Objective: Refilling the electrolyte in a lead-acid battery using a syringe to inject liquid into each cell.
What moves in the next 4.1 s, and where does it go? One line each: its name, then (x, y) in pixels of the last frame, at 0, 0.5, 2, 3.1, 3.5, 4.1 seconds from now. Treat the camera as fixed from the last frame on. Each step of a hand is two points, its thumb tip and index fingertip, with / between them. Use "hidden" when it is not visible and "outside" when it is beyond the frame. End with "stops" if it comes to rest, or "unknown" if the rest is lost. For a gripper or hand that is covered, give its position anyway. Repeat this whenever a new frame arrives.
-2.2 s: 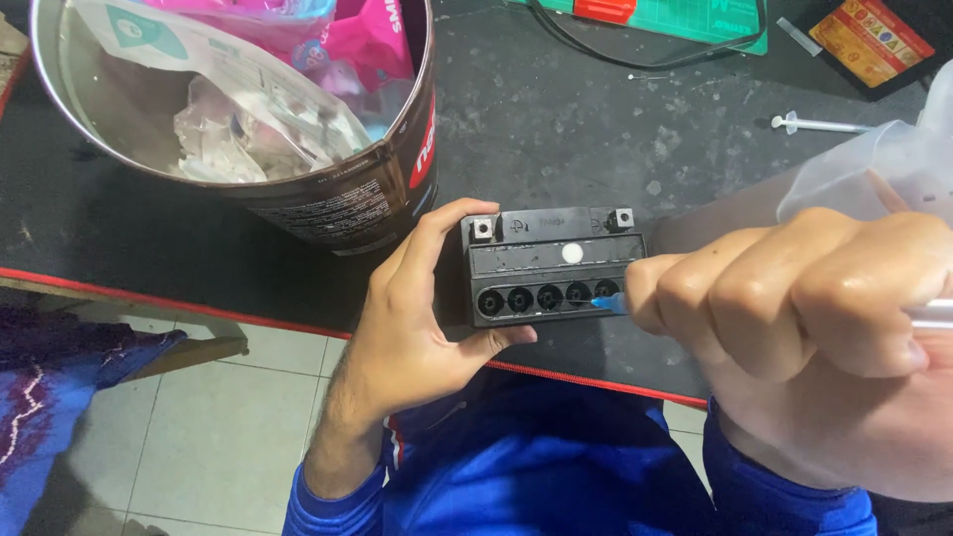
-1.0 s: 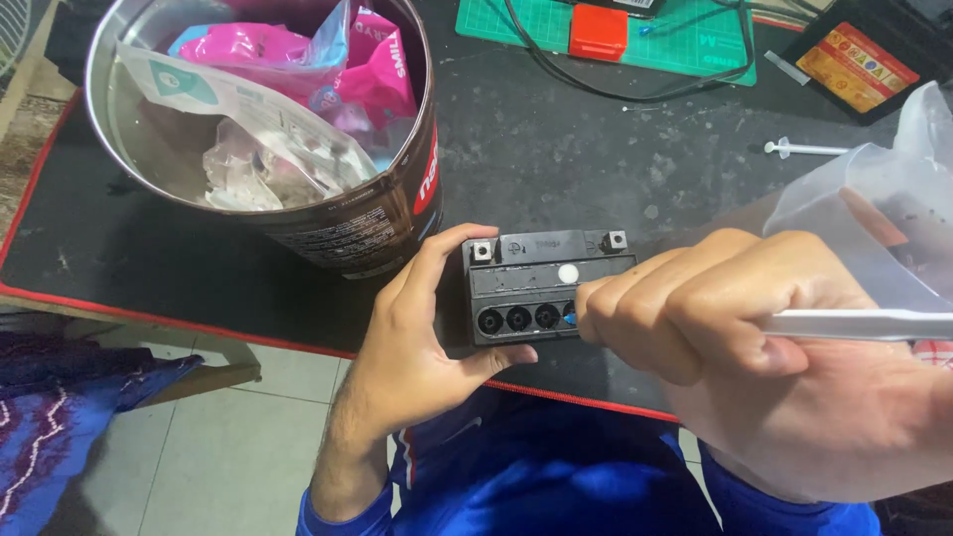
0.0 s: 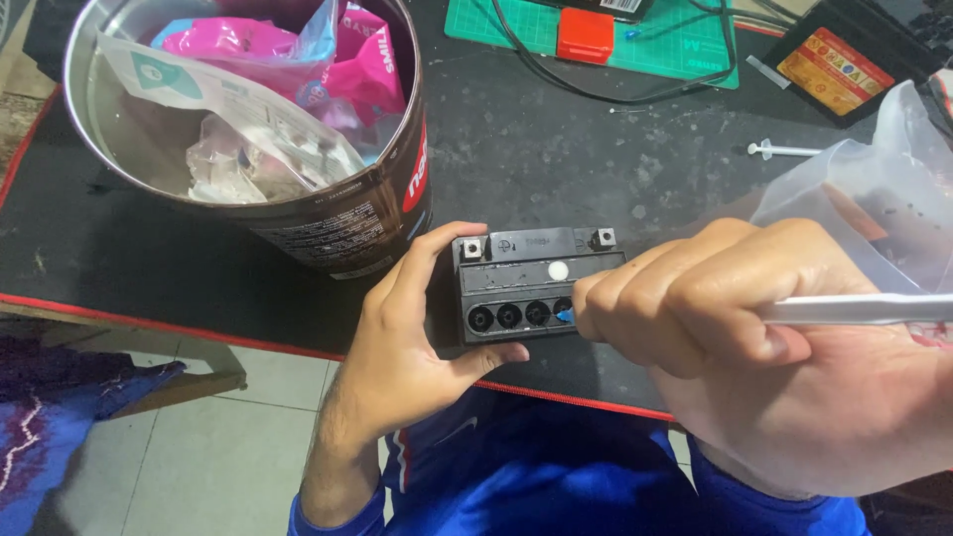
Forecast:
large syringe with blue needle hub and white plunger: (752, 311) (783, 323) (821, 337) (801, 334) (835, 345) (721, 368)

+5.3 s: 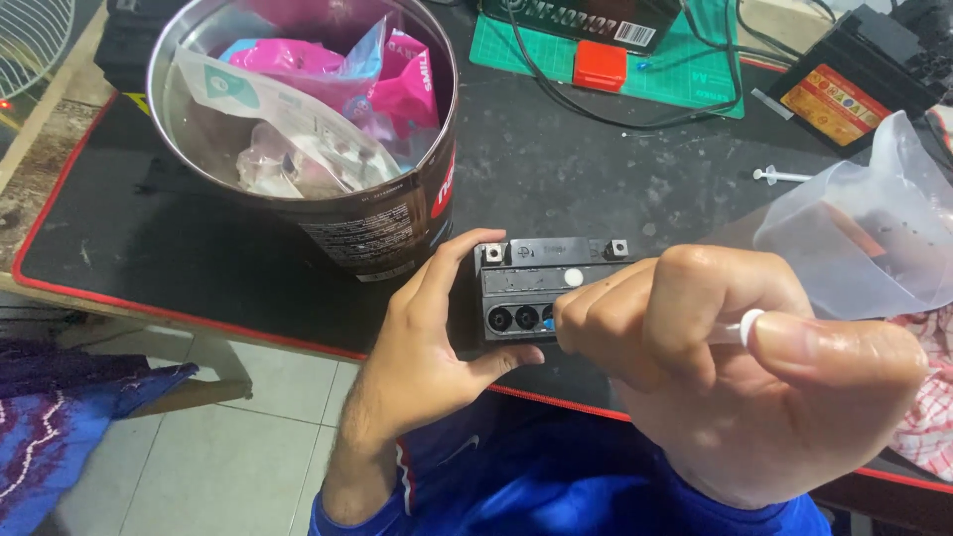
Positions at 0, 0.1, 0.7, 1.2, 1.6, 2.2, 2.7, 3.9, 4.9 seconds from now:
large syringe with blue needle hub and white plunger: (658, 328) (664, 328) (656, 335) (635, 333) (616, 330) (604, 327) (735, 343) (791, 315) (775, 314)
right hand: (772, 350)/(708, 378) (779, 344)/(715, 376) (789, 345)/(710, 379) (761, 339)/(685, 374) (732, 337)/(665, 370) (704, 334)/(665, 355) (879, 372)/(823, 387) (906, 324)/(856, 346) (849, 327)/(848, 356)

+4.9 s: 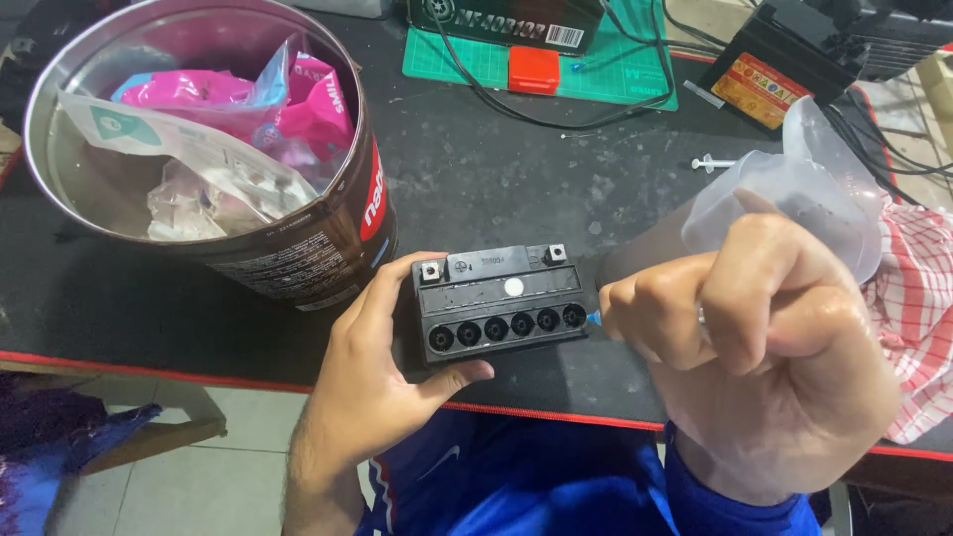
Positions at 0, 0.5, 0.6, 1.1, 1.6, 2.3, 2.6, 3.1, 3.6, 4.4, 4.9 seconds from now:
large syringe with blue needle hub and white plunger: (685, 317) (810, 315) (842, 303) outside outside outside outside (928, 212) (905, 217) (905, 223) (908, 203)
left hand: (494, 368)/(443, 261) (492, 364)/(442, 267) (495, 364)/(445, 267) (514, 367)/(429, 210) (913, 265)/(889, 249) outside/(936, 218) (944, 195)/(933, 210) (933, 221)/(923, 197) (945, 218)/outside (889, 217)/(886, 214) outside/(922, 184)
right hand: (751, 326)/(754, 354) outside unknown

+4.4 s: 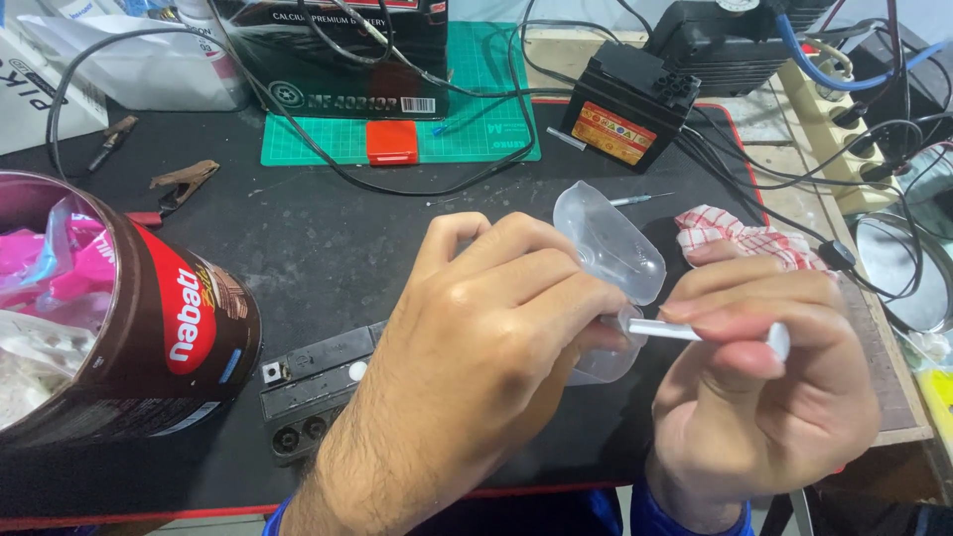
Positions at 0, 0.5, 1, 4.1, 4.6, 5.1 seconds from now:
large syringe with blue needle hub and white plunger: (628, 325) (622, 310) (639, 334) (780, 255) (720, 310) (579, 437)
left hand: (621, 317)/(612, 318) (646, 342)/(615, 301) (650, 316)/(623, 321) (359, 464)/(301, 362) (345, 476)/(295, 374) (344, 473)/(288, 371)
right hand: (751, 344)/(710, 325) (693, 324)/(680, 300) (728, 345)/(694, 331) (832, 332)/(816, 306) unknown

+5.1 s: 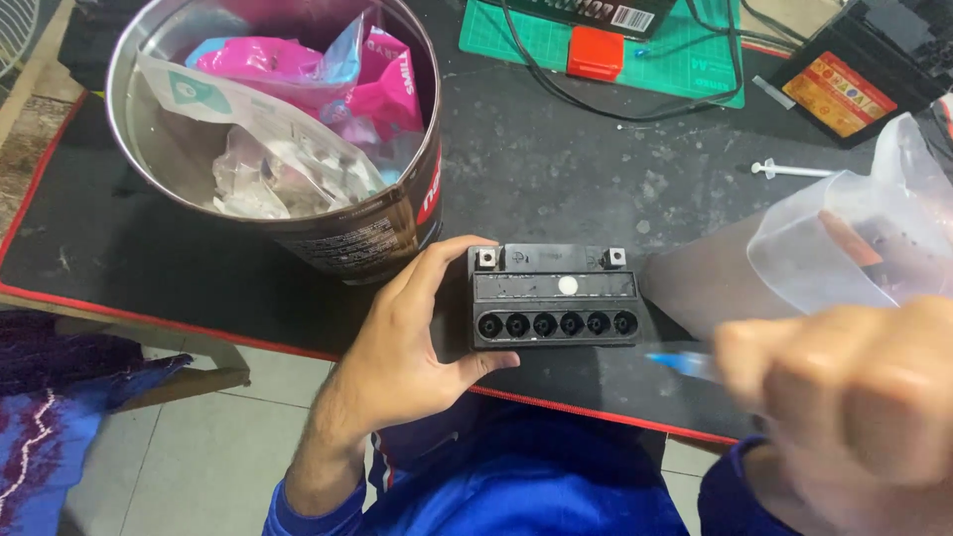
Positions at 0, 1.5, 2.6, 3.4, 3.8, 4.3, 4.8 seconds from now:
large syringe with blue needle hub and white plunger: (804, 380) (787, 365) (767, 370) (808, 342) (814, 346) (785, 349) (824, 350)

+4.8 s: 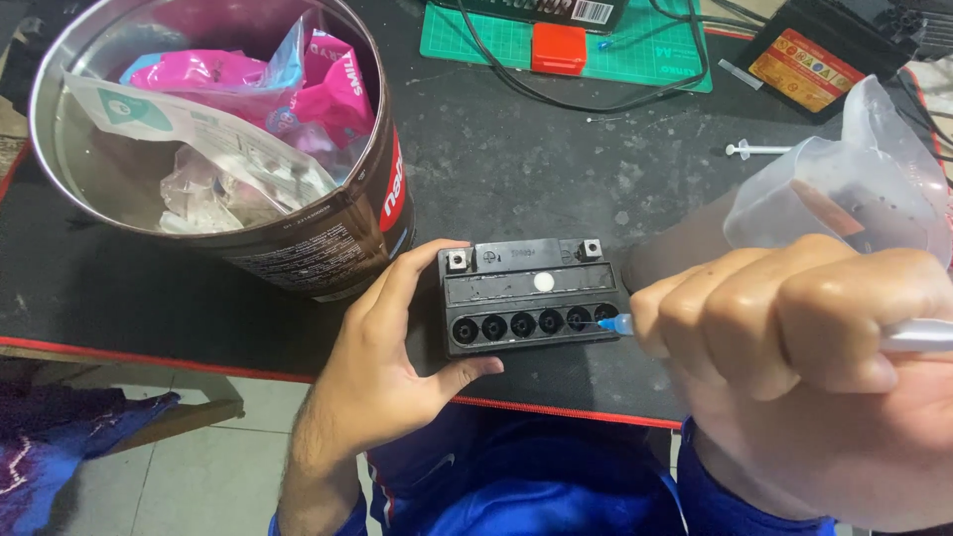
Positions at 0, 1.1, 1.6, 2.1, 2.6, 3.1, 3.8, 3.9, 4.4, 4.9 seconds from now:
large syringe with blue needle hub and white plunger: (797, 331) (774, 331) (703, 335) (611, 330) (591, 335) (608, 338) (548, 334) (539, 336) (566, 320) (766, 329)
right hand: (896, 375)/(865, 367) (916, 339)/(847, 366) (778, 389)/(787, 376) (689, 332)/(692, 370) (665, 340)/(681, 369) (657, 387)/(701, 378) (624, 334)/(632, 398) (623, 332)/(616, 406) (673, 309)/(647, 351) (878, 346)/(868, 361)

